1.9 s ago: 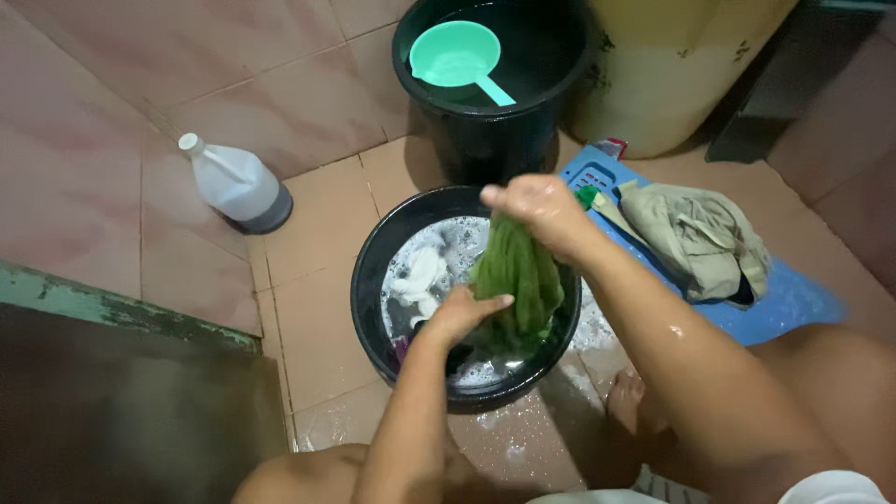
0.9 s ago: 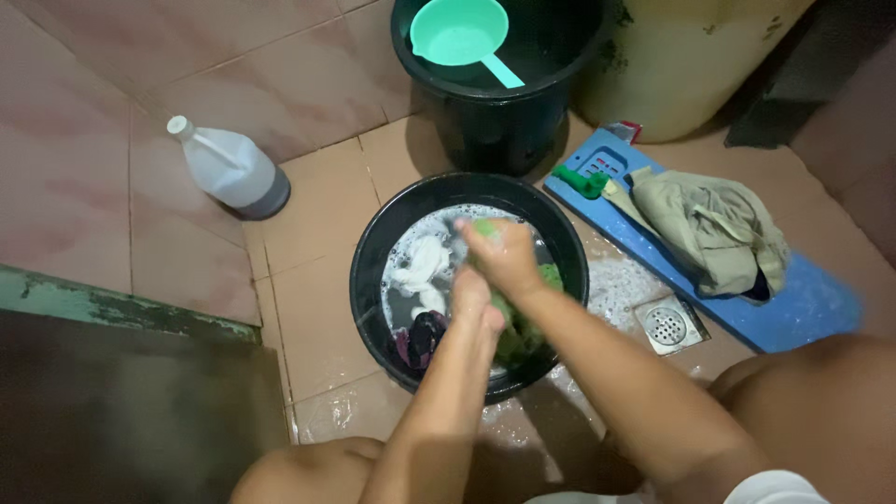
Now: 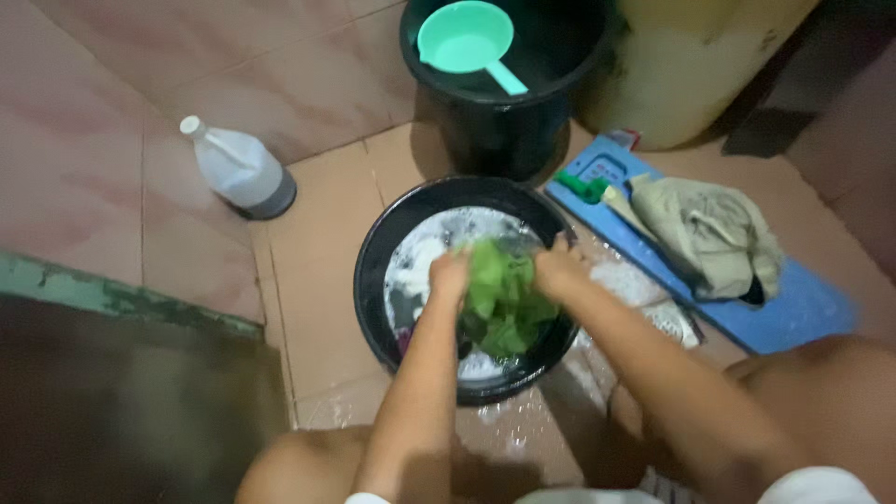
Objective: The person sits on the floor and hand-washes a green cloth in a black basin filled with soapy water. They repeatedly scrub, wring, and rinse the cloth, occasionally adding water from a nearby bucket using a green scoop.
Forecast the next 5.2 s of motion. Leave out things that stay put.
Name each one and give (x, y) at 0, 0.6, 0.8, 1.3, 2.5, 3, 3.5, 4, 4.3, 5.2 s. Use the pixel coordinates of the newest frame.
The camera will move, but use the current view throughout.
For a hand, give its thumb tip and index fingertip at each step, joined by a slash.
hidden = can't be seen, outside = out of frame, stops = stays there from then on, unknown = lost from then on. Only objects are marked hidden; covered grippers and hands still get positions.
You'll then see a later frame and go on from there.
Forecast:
green cloth: (504, 297) (516, 308) (516, 309) (519, 286) (532, 264) (545, 300) (525, 269) (556, 267) (553, 275) (546, 262)
left hand: (471, 249)/(468, 253) (482, 250)/(477, 257) (476, 258)/(469, 265) (483, 242)/(473, 254) (481, 233)/(514, 233) (523, 271)/(545, 276) (493, 199)/(502, 213) (493, 242)/(514, 245) (488, 242)/(501, 244) (512, 306)/(495, 296)
right hand: (514, 264)/(522, 235) (540, 380)/(520, 344) (569, 401)/(551, 359) (589, 442)/(573, 395) (553, 214)/(528, 185) (518, 212)/(526, 237) (516, 258)/(502, 230) (497, 244)/(509, 262) (492, 267)/(492, 270) (561, 175)/(560, 186)

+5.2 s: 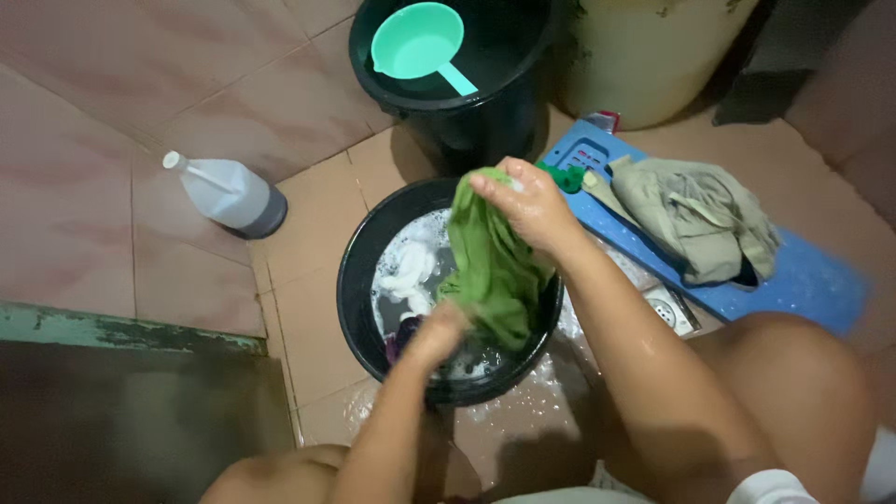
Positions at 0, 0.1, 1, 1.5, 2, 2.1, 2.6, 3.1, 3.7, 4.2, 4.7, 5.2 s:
green cloth: (493, 266) (485, 263) (468, 333) (482, 298) (480, 324) (489, 293) (470, 315) (506, 299) (486, 309) (501, 293) (488, 281) (512, 293)
left hand: (473, 310)/(462, 301) (430, 258)/(427, 251) (453, 236)/(455, 242) (445, 239)/(468, 235) (463, 257)/(486, 262) (486, 294)/(489, 300) (450, 232)/(454, 235) (449, 237)/(479, 240) (467, 240)/(484, 244) (476, 297)/(472, 297) (423, 233)/(452, 232) (449, 250)/(475, 251)
right hand: (477, 185)/(483, 195) (471, 175)/(479, 186) (469, 295)/(457, 244) (469, 222)/(459, 218) (452, 236)/(456, 249) (489, 205)/(491, 224) (459, 256)/(449, 236) (447, 242)/(447, 249) (481, 225)/(483, 222) (498, 194)/(508, 208) (495, 206)/(467, 207) (451, 256)/(455, 263)

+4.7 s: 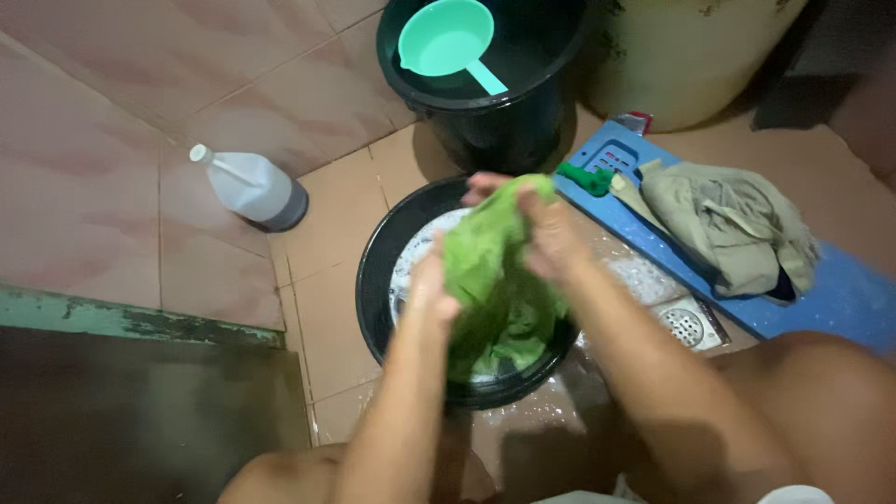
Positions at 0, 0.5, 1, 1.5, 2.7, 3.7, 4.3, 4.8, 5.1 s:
green cloth: (500, 277) (524, 290) (499, 312) (490, 306) (500, 303) (499, 299) (504, 306) (517, 283) (496, 309)
left hand: (433, 226)/(463, 225) (459, 244)/(486, 245) (466, 229)/(480, 240) (450, 254)/(449, 248) (479, 245)/(482, 239) (460, 240)/(485, 238) (480, 232)/(495, 237) (523, 315)/(514, 303) (448, 245)/(451, 254)
right hand: (510, 200)/(479, 200) (462, 251)/(465, 258) (475, 230)/(486, 246) (490, 271)/(502, 236) (499, 219)/(492, 234) (473, 247)/(481, 239) (496, 215)/(492, 218) (496, 191)/(496, 201) (495, 286)/(492, 245)

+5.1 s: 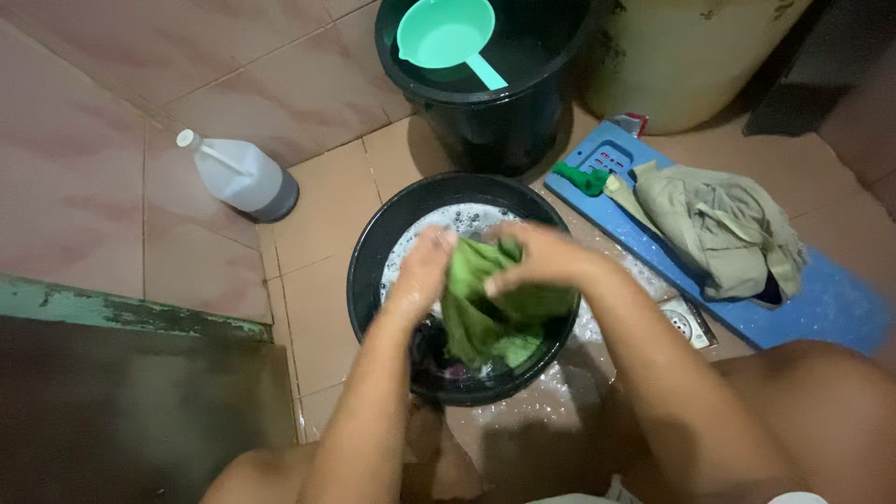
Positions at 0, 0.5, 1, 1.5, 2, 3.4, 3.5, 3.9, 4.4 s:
green cloth: (497, 305) (520, 302) (517, 279) (457, 242) (510, 297) (518, 312) (530, 285) (507, 294) (509, 297)
left hand: (451, 239)/(452, 248) (487, 234)/(503, 238) (524, 299)/(515, 305) (372, 184)/(410, 178) (484, 245)/(496, 247) (485, 245)/(506, 247) (484, 242)/(506, 248) (487, 243)/(498, 244) (491, 268)/(487, 272)
right hand: (496, 282)/(494, 240) (473, 228)/(474, 246) (512, 199)/(513, 215) (484, 260)/(481, 228) (483, 238)/(482, 241) (481, 243)/(480, 245) (471, 245)/(472, 250) (489, 216)/(490, 225) (495, 273)/(493, 227)

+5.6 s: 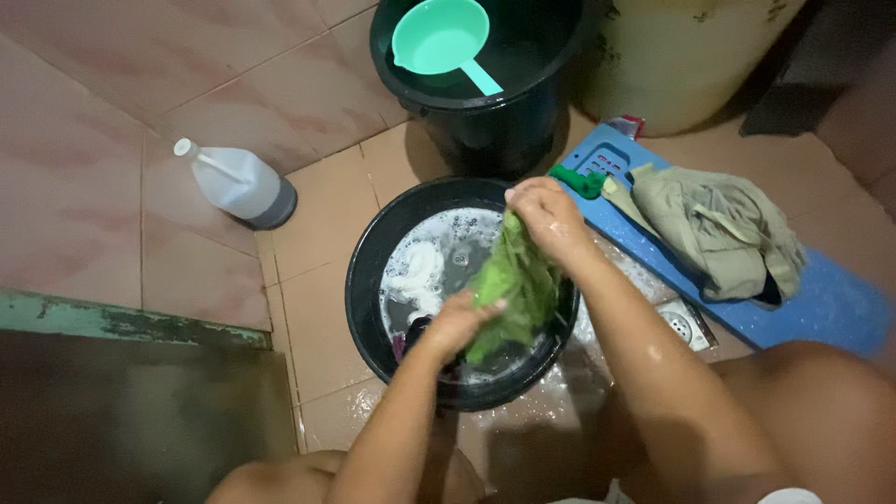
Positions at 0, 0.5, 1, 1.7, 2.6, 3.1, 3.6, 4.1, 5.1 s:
green cloth: (512, 287) (468, 250) (519, 311) (507, 277) (527, 317) (508, 295) (511, 238) (476, 224) (481, 312)
left hand: (505, 295)/(499, 286) (374, 194)/(403, 185) (475, 253)/(491, 248) (480, 287)/(478, 273) (487, 258)/(502, 262) (477, 259)/(480, 261) (438, 261)/(438, 251) (369, 143)/(383, 131) (451, 256)/(467, 248)
right hand: (513, 199)/(519, 200) (499, 245)/(494, 227) (480, 240)/(486, 256) (500, 213)/(507, 223) (472, 249)/(482, 263) (466, 254)/(477, 258) (511, 124)/(508, 133) (550, 78)/(591, 41) (425, 238)/(433, 249)

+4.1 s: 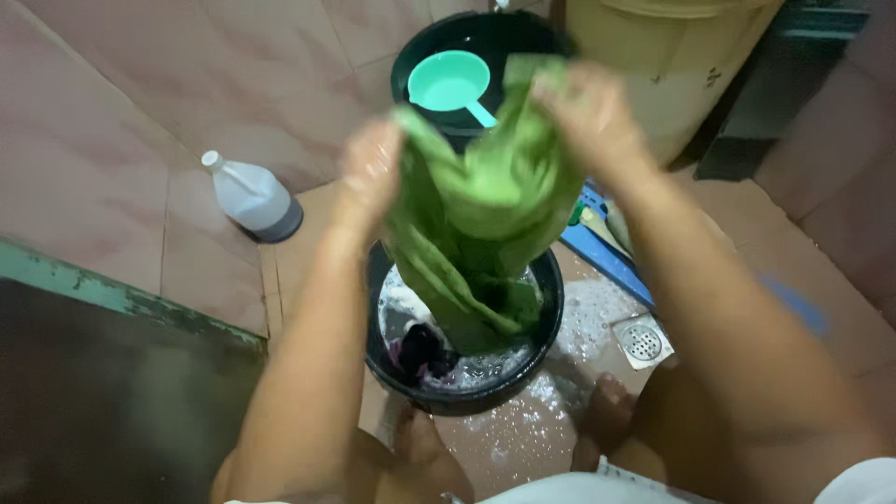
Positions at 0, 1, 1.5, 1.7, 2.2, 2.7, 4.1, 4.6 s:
green cloth: (473, 217) (470, 304) (490, 298) (480, 297) (491, 293) (480, 304) (474, 311) (491, 306)
left hand: (395, 150)/(405, 143) (445, 262)/(459, 257) (463, 247)/(478, 256) (455, 239)/(467, 245) (440, 267)/(463, 260) (451, 248)/(468, 251) (433, 256)/(460, 253) (490, 278)/(496, 281)
right hand: (532, 107)/(559, 88) (429, 234)/(434, 245) (477, 255)/(484, 251) (473, 247)/(465, 252) (437, 253)/(437, 259) (469, 241)/(473, 246) (442, 245)/(442, 244) (460, 226)/(468, 242)

